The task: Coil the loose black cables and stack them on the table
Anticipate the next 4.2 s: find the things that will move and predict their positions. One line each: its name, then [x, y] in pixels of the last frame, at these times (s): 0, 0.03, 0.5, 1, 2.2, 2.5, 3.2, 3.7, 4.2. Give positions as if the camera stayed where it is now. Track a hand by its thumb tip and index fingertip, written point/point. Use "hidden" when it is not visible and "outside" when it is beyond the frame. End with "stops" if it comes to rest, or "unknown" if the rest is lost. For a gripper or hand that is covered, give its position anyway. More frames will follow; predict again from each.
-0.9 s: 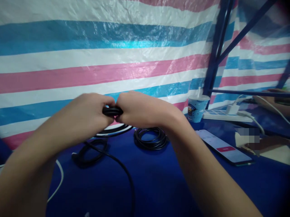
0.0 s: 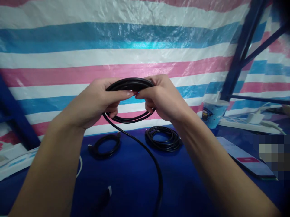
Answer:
black HDMI cable: [130, 98] [130, 99] [143, 108] [143, 100] [147, 84] [142, 89] [132, 81] [143, 105] [144, 81]
left hand: [133, 95]/[124, 98] [132, 94]/[122, 98] [133, 107]/[135, 104] [139, 95]/[141, 91] [142, 66]/[142, 75] [134, 82]/[143, 83] [131, 78]/[131, 74] [134, 95]/[137, 103] [135, 79]/[138, 76]
right hand: [140, 95]/[143, 95] [139, 94]/[141, 95] [141, 113]/[141, 113] [142, 96]/[131, 77] [153, 75]/[147, 69] [151, 79]/[144, 80] [144, 82]/[143, 77] [146, 99]/[143, 104] [154, 72]/[151, 69]

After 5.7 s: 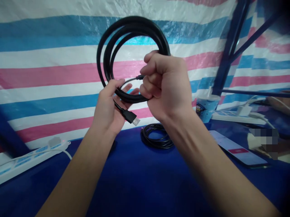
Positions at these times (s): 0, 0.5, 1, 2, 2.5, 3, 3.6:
black HDMI cable: [134, 60] [114, 51] [113, 100] [131, 91] [131, 89] [119, 91] [128, 107]
right hand: [143, 71]/[151, 63] [136, 69]/[138, 59] [126, 95]/[115, 83] [141, 84]/[134, 87] [139, 88]/[132, 93] [122, 85]/[137, 93] [134, 95]/[145, 101]

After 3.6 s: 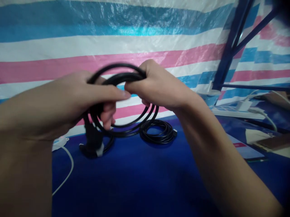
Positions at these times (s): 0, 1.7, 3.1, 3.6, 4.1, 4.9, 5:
black HDMI cable: [121, 99] [119, 76] [98, 132] [96, 141] stops
left hand: [127, 95]/[103, 112] [106, 76]/[92, 85] [95, 133]/[93, 133] unknown
right hand: [128, 87]/[140, 93] [126, 68]/[148, 73] [98, 126]/[102, 126] [97, 136]/[100, 132] [110, 141]/[111, 132] [153, 140]/[154, 133] [153, 141]/[154, 134]

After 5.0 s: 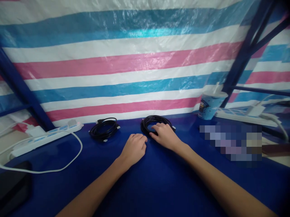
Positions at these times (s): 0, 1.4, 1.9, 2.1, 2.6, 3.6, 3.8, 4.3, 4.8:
black HDMI cable: [156, 125] [148, 127] [152, 127] [147, 129] [148, 128] [148, 132] [148, 132] [148, 133] [147, 135]
left hand: [149, 145]/[146, 141] [128, 124]/[128, 134] [134, 133]/[134, 130] [127, 129]/[127, 125] [130, 132]/[129, 130] [134, 133]/[136, 130] [139, 138]/[136, 127] [135, 130]/[134, 135] [132, 132]/[135, 137]
right hand: [151, 133]/[153, 128] [134, 155]/[137, 157] [135, 150]/[133, 151] [139, 155]/[130, 154] [140, 135]/[139, 126] [142, 124]/[137, 120] [142, 131]/[139, 129] [139, 137]/[139, 141] [139, 132]/[136, 135]

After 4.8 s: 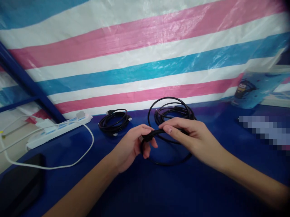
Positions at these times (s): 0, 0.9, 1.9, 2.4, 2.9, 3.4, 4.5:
black HDMI cable: [169, 130] [164, 136] [159, 133] [155, 133] [153, 131] [153, 137] [153, 133]
left hand: [151, 127]/[155, 134] [166, 144]/[179, 162] [148, 124]/[134, 147] [139, 116]/[150, 124] [148, 123]/[145, 140] [148, 126]/[133, 137] [138, 122]/[147, 129]
right hand: [165, 128]/[159, 131] [164, 128]/[161, 135] [159, 130]/[156, 144] [151, 157]/[146, 141] [155, 133]/[154, 145] [156, 137]/[154, 141] [161, 127]/[174, 142]

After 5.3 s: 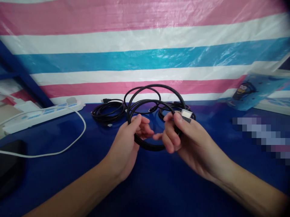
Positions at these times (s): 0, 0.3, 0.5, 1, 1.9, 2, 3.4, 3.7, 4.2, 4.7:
black HDMI cable: [155, 118] [154, 123] [151, 120] [154, 116] [157, 124] [157, 122] [154, 124] [154, 128] [153, 138] [154, 138]
left hand: [143, 115]/[148, 123] [140, 115]/[145, 123] [131, 111]/[137, 118] [140, 113]/[143, 122] [146, 122]/[144, 109] [146, 119]/[142, 106] [149, 115]/[162, 105] [157, 127]/[155, 110] [160, 140]/[150, 142] [152, 122]/[134, 139]
right hand: [170, 114]/[162, 124] [159, 130]/[155, 122] [150, 144]/[145, 129] [161, 128]/[156, 121] [161, 124]/[152, 123] [164, 119]/[155, 118] [162, 123]/[157, 117] [161, 122]/[155, 119] [157, 130]/[152, 132] [158, 127]/[154, 126]

